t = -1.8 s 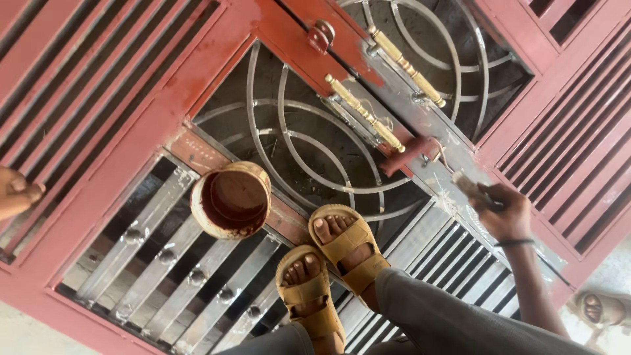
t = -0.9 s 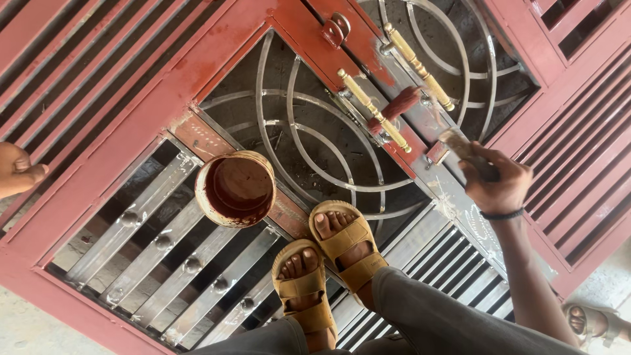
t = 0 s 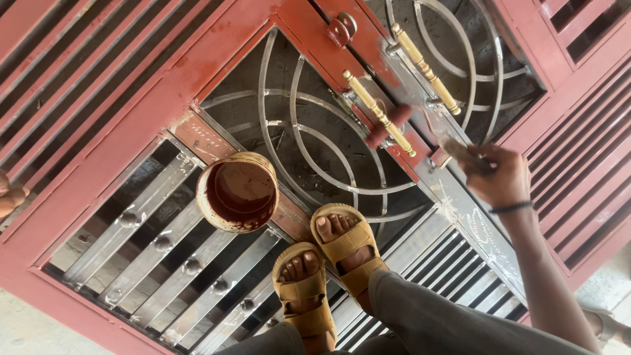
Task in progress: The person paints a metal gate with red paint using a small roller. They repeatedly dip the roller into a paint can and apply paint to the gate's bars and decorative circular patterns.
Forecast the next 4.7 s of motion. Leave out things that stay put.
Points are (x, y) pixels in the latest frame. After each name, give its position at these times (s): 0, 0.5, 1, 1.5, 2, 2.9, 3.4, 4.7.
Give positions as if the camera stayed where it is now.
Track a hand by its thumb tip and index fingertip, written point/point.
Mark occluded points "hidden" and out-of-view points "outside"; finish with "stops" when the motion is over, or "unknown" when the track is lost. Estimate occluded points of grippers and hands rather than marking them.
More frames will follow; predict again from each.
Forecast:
small paint roller: (441, 139) (415, 105) (416, 113) (453, 123) (437, 116) (424, 94) (436, 117) (437, 131)
left hand: (78, 169)/(40, 188) (79, 171)/(44, 190) (78, 174)/(43, 194) (85, 176)/(51, 197) (91, 175)/(58, 197) (84, 191)/(47, 212) (78, 191)/(33, 219) (74, 213)/(38, 238)
right hand: (463, 159)/(468, 146) (439, 138)/(444, 126) (441, 142)/(445, 126) (476, 152)/(477, 130) (456, 143)/(460, 130) (447, 129)/(453, 116) (453, 145)/(459, 132) (452, 155)/(460, 144)

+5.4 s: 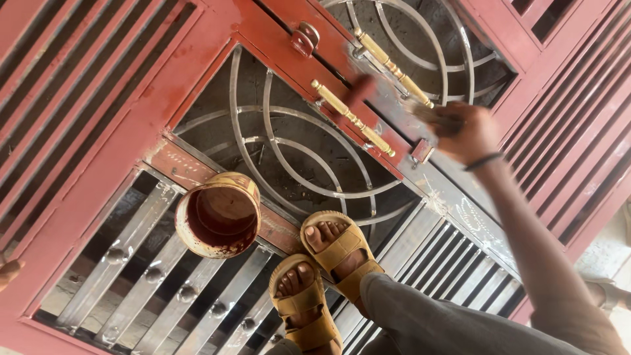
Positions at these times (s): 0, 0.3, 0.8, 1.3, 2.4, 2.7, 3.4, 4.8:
small paint roller: (406, 105) (425, 120) (421, 142) (405, 137) (393, 110) (398, 107) (421, 121) (418, 159)
left hand: (65, 242)/(33, 270) (65, 242)/(32, 271) (73, 226)/(34, 259) (68, 243)/(35, 264) (60, 250)/(23, 269) (53, 258)/(16, 280) (75, 243)/(39, 264) unknown
right hand: (435, 129)/(437, 112) (455, 143)/(458, 129) (448, 167)/(452, 158) (421, 162)/(424, 149) (410, 133)/(411, 128) (424, 130)/(424, 125) (447, 145)/(451, 139) (451, 182)/(457, 178)

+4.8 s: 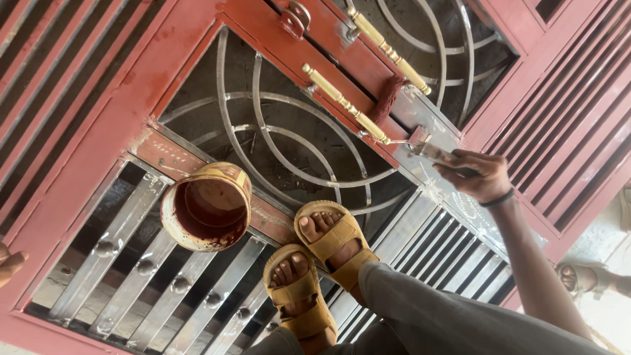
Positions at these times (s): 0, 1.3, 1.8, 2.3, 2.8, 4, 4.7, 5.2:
small paint roller: (412, 144) (430, 145) (451, 161) (446, 146) (440, 127) (449, 159) (371, 97) (370, 72)
right hand: (445, 168)/(451, 164) (453, 170)/(448, 165) (463, 177)/(459, 174) (454, 169)/(434, 167) (450, 157)/(429, 157) (456, 188)/(449, 182) (392, 116)/(401, 108) (387, 93)/(396, 89)

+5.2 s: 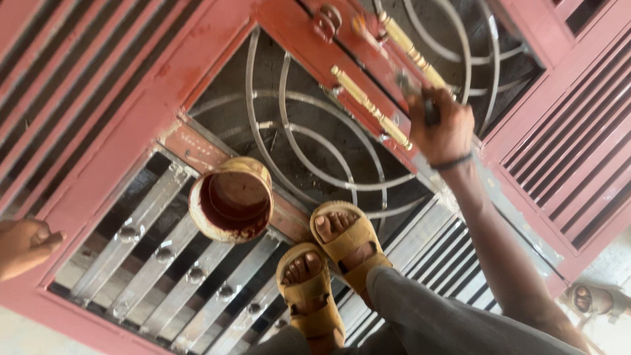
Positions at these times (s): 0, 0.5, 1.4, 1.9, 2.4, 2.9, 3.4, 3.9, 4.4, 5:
small paint roller: (398, 75) (395, 67) (473, 34) (474, 45) (479, 45) (412, 171) (368, 162) (366, 158) (401, 192) (414, 207)
left hand: (90, 223)/(55, 240) (81, 235)/(56, 244) (78, 232)/(48, 248) (80, 223)/(53, 237) (74, 230)/(45, 247) (69, 245)/(48, 255) (69, 248)/(43, 262) (67, 249)/(57, 252) (85, 240)/(59, 258) (101, 221)/(77, 240)
right hand: (414, 96)/(422, 93) (404, 94)/(415, 90) (508, 44)/(490, 63) (505, 53)/(485, 70) (509, 65)/(494, 74) (435, 192)/(442, 188) (388, 179)/(393, 173) (389, 178)/(394, 168) (421, 219)/(430, 212) (434, 230)/(439, 225)

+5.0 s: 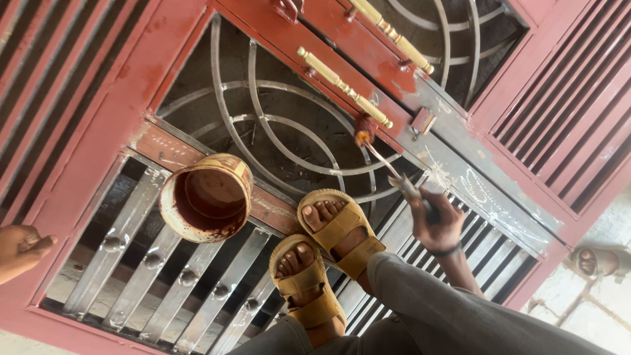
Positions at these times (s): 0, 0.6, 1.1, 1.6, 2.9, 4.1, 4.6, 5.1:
small paint roller: (398, 178) (422, 196) (431, 137) (447, 145) (429, 160) (508, 139) (510, 118) (487, 95)
left hand: (78, 225)/(54, 246) (78, 226)/(44, 249) (81, 231)/(55, 248) (76, 235)/(46, 256) (77, 225)/(52, 244) (25, 147)/outside (125, 141)/(72, 145) (183, 287)/(157, 302)
right hand: (421, 200)/(425, 194) (441, 212)/(439, 209) (460, 154)/(451, 160) (466, 158)/(460, 162) (450, 182)/(448, 181) (534, 164)/(526, 165) (532, 134)/(528, 118) (519, 120)/(515, 108)

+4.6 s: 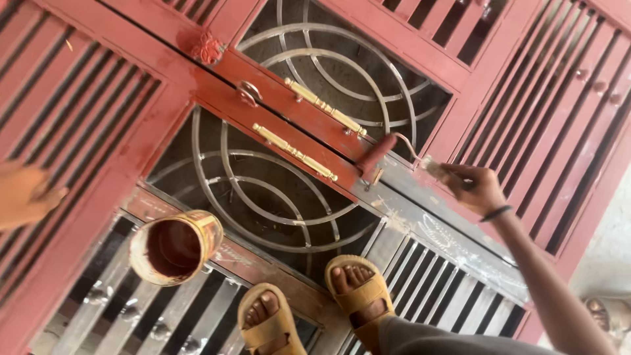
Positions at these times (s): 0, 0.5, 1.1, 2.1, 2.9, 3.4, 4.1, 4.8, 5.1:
small paint roller: (422, 163) (396, 146) (433, 158) (451, 156) (470, 174) (476, 185) (454, 186) (441, 199) (464, 218)
left hand: (94, 193)/(55, 196) (139, 323)/(112, 336) (145, 334)/(121, 349) (163, 346)/outside (168, 334)/(147, 348) (165, 327)/(146, 338) (162, 335)/(140, 346) (155, 334)/(136, 347) (149, 333)/(128, 347)
right hand: (441, 175)/(436, 162) (423, 164)/(421, 155) (454, 170)/(454, 161) (469, 167)/(469, 157) (493, 179)/(491, 172) (500, 192)/(494, 184) (489, 209)/(483, 191) (473, 216)/(466, 202) (486, 229)/(483, 220)

